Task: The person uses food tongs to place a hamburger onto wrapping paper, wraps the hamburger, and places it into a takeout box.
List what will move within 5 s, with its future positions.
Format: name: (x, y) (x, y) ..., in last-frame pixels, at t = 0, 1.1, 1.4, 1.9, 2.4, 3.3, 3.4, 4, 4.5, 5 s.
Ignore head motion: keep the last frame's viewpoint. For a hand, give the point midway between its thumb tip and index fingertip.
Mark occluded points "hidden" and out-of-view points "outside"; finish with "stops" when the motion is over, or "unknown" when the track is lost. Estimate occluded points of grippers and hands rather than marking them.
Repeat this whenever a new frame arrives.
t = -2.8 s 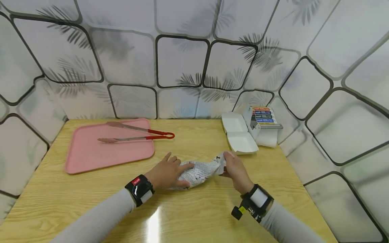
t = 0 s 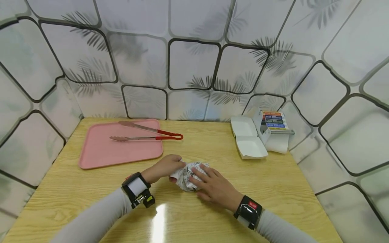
hamburger wrapped in printed paper: (191, 177) (195, 177) (196, 176) (196, 176) (196, 176) (196, 176) (196, 176) (196, 176) (198, 176) (200, 175)
left hand: (184, 167) (197, 179) (194, 179) (195, 179) (194, 180) (193, 180) (193, 180) (196, 177) stops
right hand: (193, 186) (197, 184) (204, 178) (205, 180) (205, 182) (205, 181) (205, 181) (207, 179) (213, 179) (261, 146)

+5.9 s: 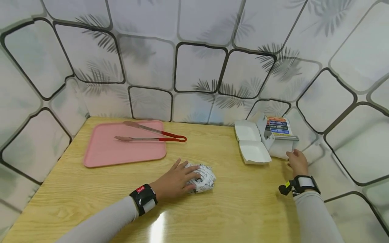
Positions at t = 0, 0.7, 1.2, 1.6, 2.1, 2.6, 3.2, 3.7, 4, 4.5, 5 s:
yellow sticker label: hidden hidden hidden (286, 139) (286, 139) (286, 139) (286, 139) (278, 128) (226, 153) (206, 175) (205, 177)
right hand: (292, 150) (297, 154) (294, 159) (295, 162) (299, 161) (294, 143) (294, 142) (283, 126) (232, 146) (208, 164) (207, 166)

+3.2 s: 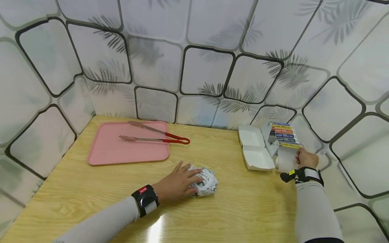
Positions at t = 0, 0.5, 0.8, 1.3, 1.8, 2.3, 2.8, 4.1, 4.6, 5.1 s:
yellow sticker label: (291, 146) (283, 134) (229, 157) (209, 178) (208, 180) (209, 180) (208, 182) (209, 184) (209, 184) (208, 181)
right hand: (299, 149) (289, 132) (236, 150) (211, 167) (210, 169) (209, 172) (206, 170) (205, 182) (205, 182) (232, 164)

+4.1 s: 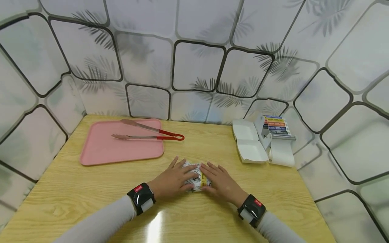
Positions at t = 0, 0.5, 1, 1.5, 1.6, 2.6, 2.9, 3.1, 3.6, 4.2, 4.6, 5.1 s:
hamburger wrapped in printed paper: (198, 178) (198, 178) (199, 177) (199, 177) (199, 177) (182, 176) (180, 177) (177, 177) (174, 178) (169, 179) (189, 171) (215, 186)
white and green clamshell takeout box: (249, 141) (249, 141) (249, 141) (248, 141) (248, 141) (223, 155) (215, 163) (214, 167) (211, 173) (217, 176) stops
yellow sticker label: (204, 180) (204, 179) (203, 176) (203, 176) (203, 176) (188, 174) (184, 175) (181, 175) (178, 177) (178, 177) (197, 169) (224, 186)
left hand: (197, 180) (197, 180) (197, 180) (197, 180) (197, 180) (179, 182) (174, 183) (172, 183) (169, 182) (163, 167) (182, 163) (207, 183)
right hand: (200, 177) (200, 177) (226, 159) (247, 160) (248, 161) (218, 182) (208, 195) (206, 202) (197, 199) (179, 167) (199, 164) (225, 180)

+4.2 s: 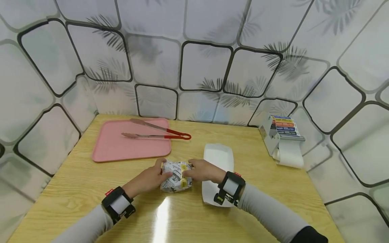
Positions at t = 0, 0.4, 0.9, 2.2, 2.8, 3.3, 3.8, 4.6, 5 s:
hamburger wrapped in printed paper: (176, 177) (196, 169) (222, 184) (209, 183) (206, 182) (203, 182) (203, 186) stops
white and green clamshell takeout box: (219, 165) (219, 165) (219, 165) (212, 163) (209, 162) (203, 161) (204, 165) (207, 167) (209, 175)
yellow sticker label: (184, 175) (203, 168) (230, 185) (215, 185) (212, 183) (209, 184) (209, 183) (209, 183) hidden
left hand: (170, 165) (188, 162) (213, 182) (199, 185) (197, 185) (193, 184) (186, 150) (192, 150) (190, 176)
right hand: (185, 166) (205, 162) (231, 179) (215, 185) (212, 183) (214, 180) (216, 155) (215, 153) (218, 178)

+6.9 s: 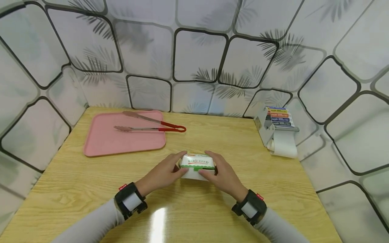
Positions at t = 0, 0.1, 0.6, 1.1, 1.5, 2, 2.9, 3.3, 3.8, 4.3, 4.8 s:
left hand: (188, 160) (188, 161) (188, 161) (188, 161) (187, 159) (187, 159) (185, 169) (185, 171) (185, 172) (187, 169) (186, 169)
right hand: (202, 161) (201, 160) (200, 159) (203, 159) (204, 157) (208, 157) (200, 172) (196, 174) (196, 172) (199, 169) (199, 169)

